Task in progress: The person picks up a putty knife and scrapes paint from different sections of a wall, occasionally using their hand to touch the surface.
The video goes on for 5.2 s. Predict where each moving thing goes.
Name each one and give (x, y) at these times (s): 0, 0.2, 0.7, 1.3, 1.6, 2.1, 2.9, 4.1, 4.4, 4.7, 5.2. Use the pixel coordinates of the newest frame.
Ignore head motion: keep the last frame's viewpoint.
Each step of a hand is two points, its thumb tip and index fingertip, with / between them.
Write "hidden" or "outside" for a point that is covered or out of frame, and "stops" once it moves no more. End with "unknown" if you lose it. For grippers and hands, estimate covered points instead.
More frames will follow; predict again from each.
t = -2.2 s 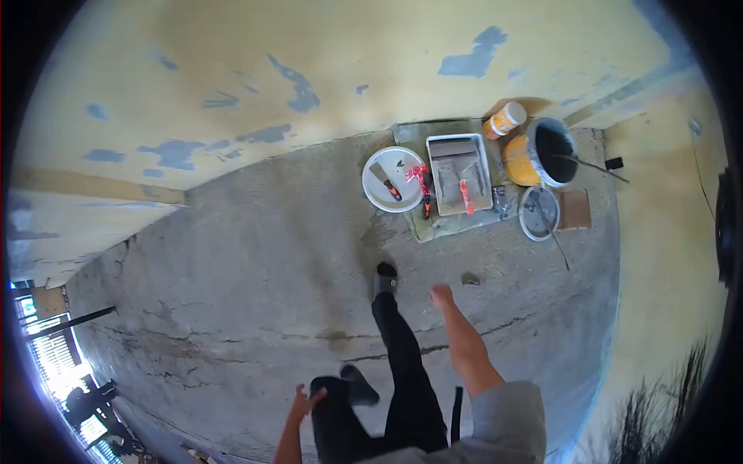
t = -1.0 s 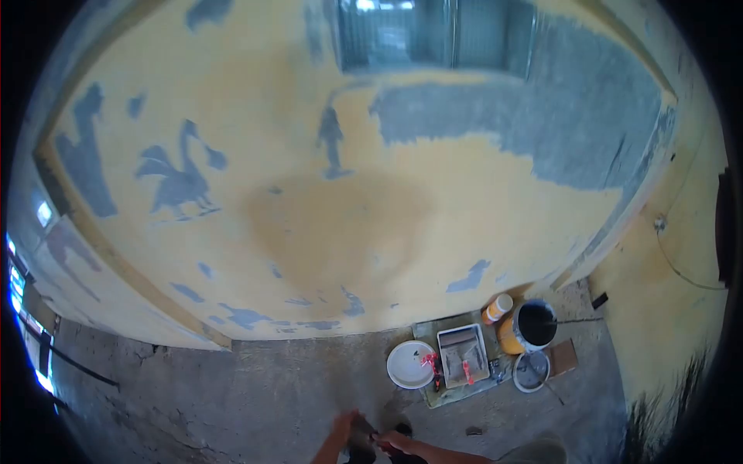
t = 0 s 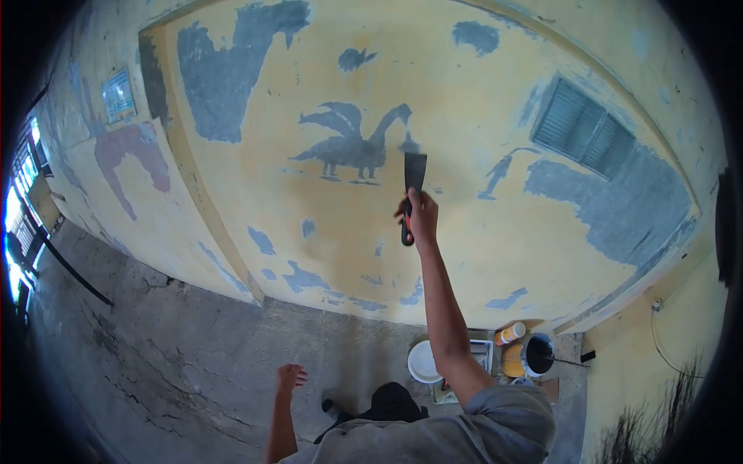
putty knife with black and orange handle: (411, 195) (402, 161) (396, 146) (358, 161) (356, 154) (352, 159) (361, 160) (376, 157) (379, 152) stops
left hand: (301, 365)/(303, 368) (306, 335)/(307, 338) (323, 277)/(323, 281) (332, 168)/(340, 175) (331, 163)/(331, 163) (331, 163)/(330, 167) (338, 172)/(338, 169) (284, 160)/(282, 163) stops
right hand: (413, 187)/(406, 198) (402, 153)/(397, 168) (394, 143)/(389, 157) (363, 156)/(351, 163) (363, 149)/(350, 153) (364, 152)/(351, 155) (368, 153)/(358, 155) (369, 158)/(388, 147) (371, 153)/(391, 144) stops

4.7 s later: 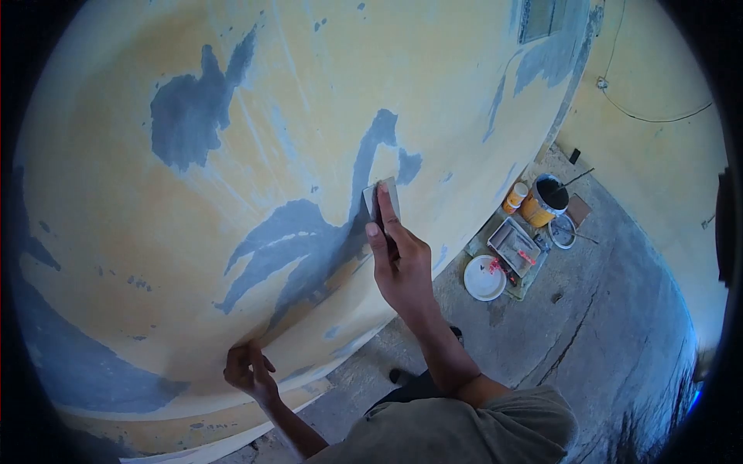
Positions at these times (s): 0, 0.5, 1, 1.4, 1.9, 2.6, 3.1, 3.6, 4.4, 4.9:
putty knife with black and orange handle: (385, 220) (385, 228) (385, 223) (384, 221) (383, 225) (389, 207) (390, 197) (390, 214) (393, 208) (397, 204)
left hand: (251, 343)/(255, 348) (252, 344)/(256, 350) (252, 343)/(257, 349) (252, 344)/(256, 348) (252, 344)/(257, 350) (252, 343)/(257, 348) (253, 343)/(258, 351) (252, 343)/(258, 351) (270, 356)/(274, 367) (294, 361)/(298, 374)
right hand: (372, 228)/(385, 188) (371, 231)/(383, 188) (371, 227)/(384, 184) (367, 228)/(381, 184) (370, 226)/(382, 184) (371, 218)/(388, 173) (373, 211)/(389, 166) (374, 216)/(390, 171) (379, 218)/(393, 173) (379, 210)/(389, 166)

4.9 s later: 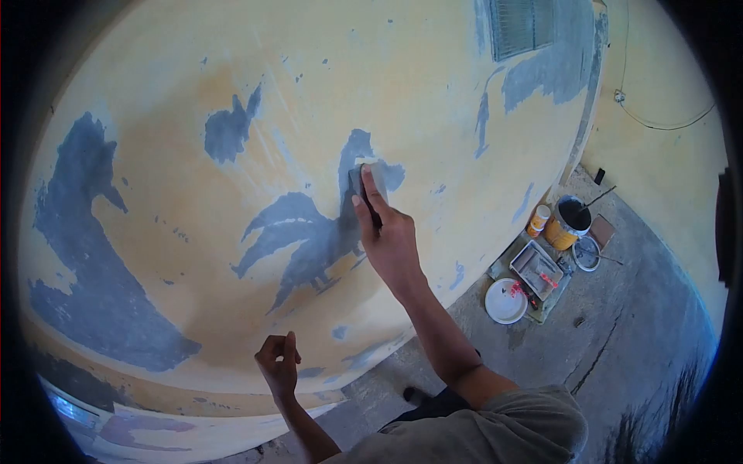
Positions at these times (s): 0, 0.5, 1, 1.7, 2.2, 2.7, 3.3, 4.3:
putty knife with black and orange handle: (371, 200) (371, 200) (376, 176) (528, 353) (533, 333) (542, 323) (519, 246) (417, 199)
left hand: (291, 335)/(293, 348) (309, 350)/(309, 362) (335, 372)/(335, 382) (405, 206)/(372, 170) (434, 223)/(413, 186) (453, 289)/(443, 261) (386, 342)/(388, 354) (290, 335)/(267, 333)
right hand: (358, 203)/(366, 170) (357, 202)/(366, 169) (365, 192)/(375, 161) (518, 347)/(517, 339) (527, 323)/(522, 314) (538, 319)/(534, 316) (518, 243)/(516, 249) (415, 187)/(419, 217)

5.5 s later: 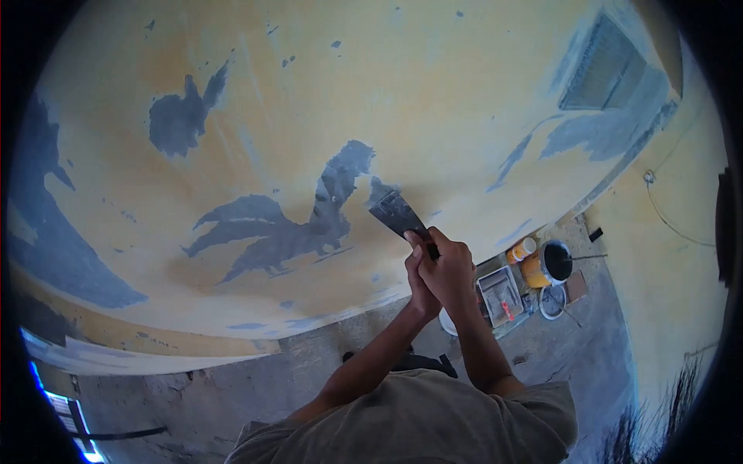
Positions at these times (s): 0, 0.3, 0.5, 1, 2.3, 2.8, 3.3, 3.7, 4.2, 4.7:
putty knife with black and orange handle: (414, 232) (409, 227) (408, 222) (394, 234) (323, 260) (330, 258) (349, 256) (354, 254) (364, 251) (360, 241)
left hand: (424, 246)/(461, 240) (428, 239)/(458, 230) (424, 239)/(451, 229) (401, 251)/(418, 245) (310, 294)/(305, 265) (322, 290)/(318, 263) (350, 285)/(351, 269) (364, 280)/(363, 263) (373, 283)/(372, 264) (367, 268)/(364, 251)
right hand: (410, 239)/(424, 243) (408, 234)/(420, 238) (408, 230)/(417, 233) (390, 240)/(392, 242) (343, 236)/(318, 265) (356, 234)/(332, 261) (354, 227)/(349, 260) (356, 226)/(354, 259) (365, 226)/(363, 260) (368, 213)/(362, 248)

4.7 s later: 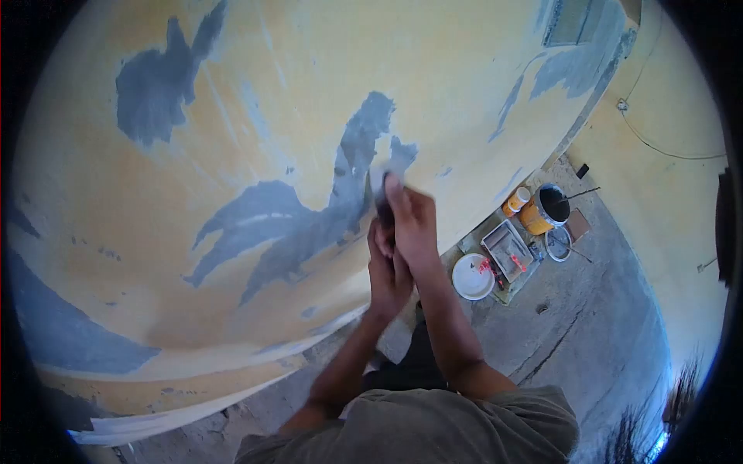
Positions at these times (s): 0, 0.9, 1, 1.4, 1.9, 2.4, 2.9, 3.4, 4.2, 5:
putty knife with black and orange handle: (385, 216) (387, 200) (392, 177) (390, 215) (411, 179) (411, 175) (393, 197) (382, 225) (366, 231) (369, 220)
left hand: (399, 244)/(390, 227) (393, 232)/(386, 208) (392, 222)/(385, 193) (391, 244)/(393, 218) (448, 195)/(471, 175) (490, 198)/(479, 187) (446, 213)/(440, 207) (374, 240)/(370, 222) (364, 240)/(394, 261) (369, 228)/(401, 259)
right hand: (391, 180)/(391, 222) (394, 154)/(398, 203) (397, 137)/(398, 190) (382, 203)/(396, 223) (381, 178)/(407, 181) (365, 177)/(397, 186) (360, 179)/(380, 196) (360, 195)/(360, 211) (348, 195)/(355, 223) (350, 178)/(368, 215)

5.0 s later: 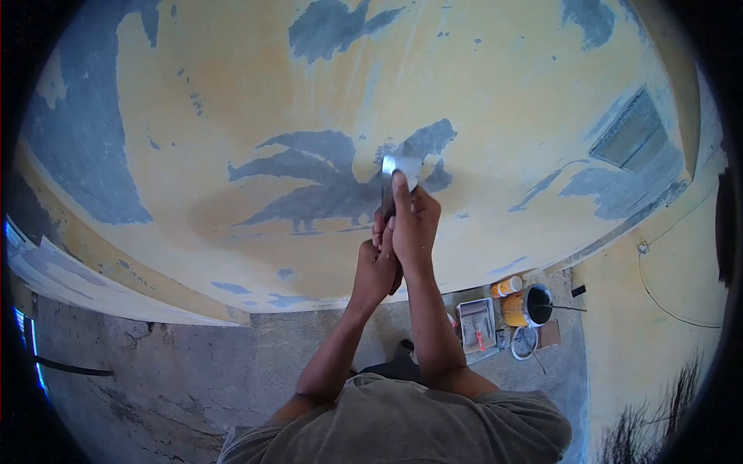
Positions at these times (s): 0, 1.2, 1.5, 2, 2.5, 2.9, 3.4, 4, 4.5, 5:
putty knife with black and orange handle: (394, 209) (367, 239) (368, 227) (373, 220) (376, 222) (380, 230) (382, 263) (357, 241) (361, 228) (362, 229)
left hand: (388, 216)/(398, 255) (358, 250)/(372, 282) (356, 242)/(365, 281) (361, 233)/(375, 270) (366, 230)/(378, 267) (377, 242)/(390, 253) (378, 287)/(366, 269) (354, 250)/(365, 261) (353, 227)/(369, 243) (353, 229)/(368, 248)
right hand: (400, 169)/(396, 203) (369, 206)/(365, 238) (370, 198)/(368, 232) (376, 190)/(375, 225) (382, 187)/(378, 221) (385, 199)/(379, 227) (384, 248)/(381, 228) (364, 220)/(365, 215) (371, 198)/(367, 204) (373, 196)/(370, 200)

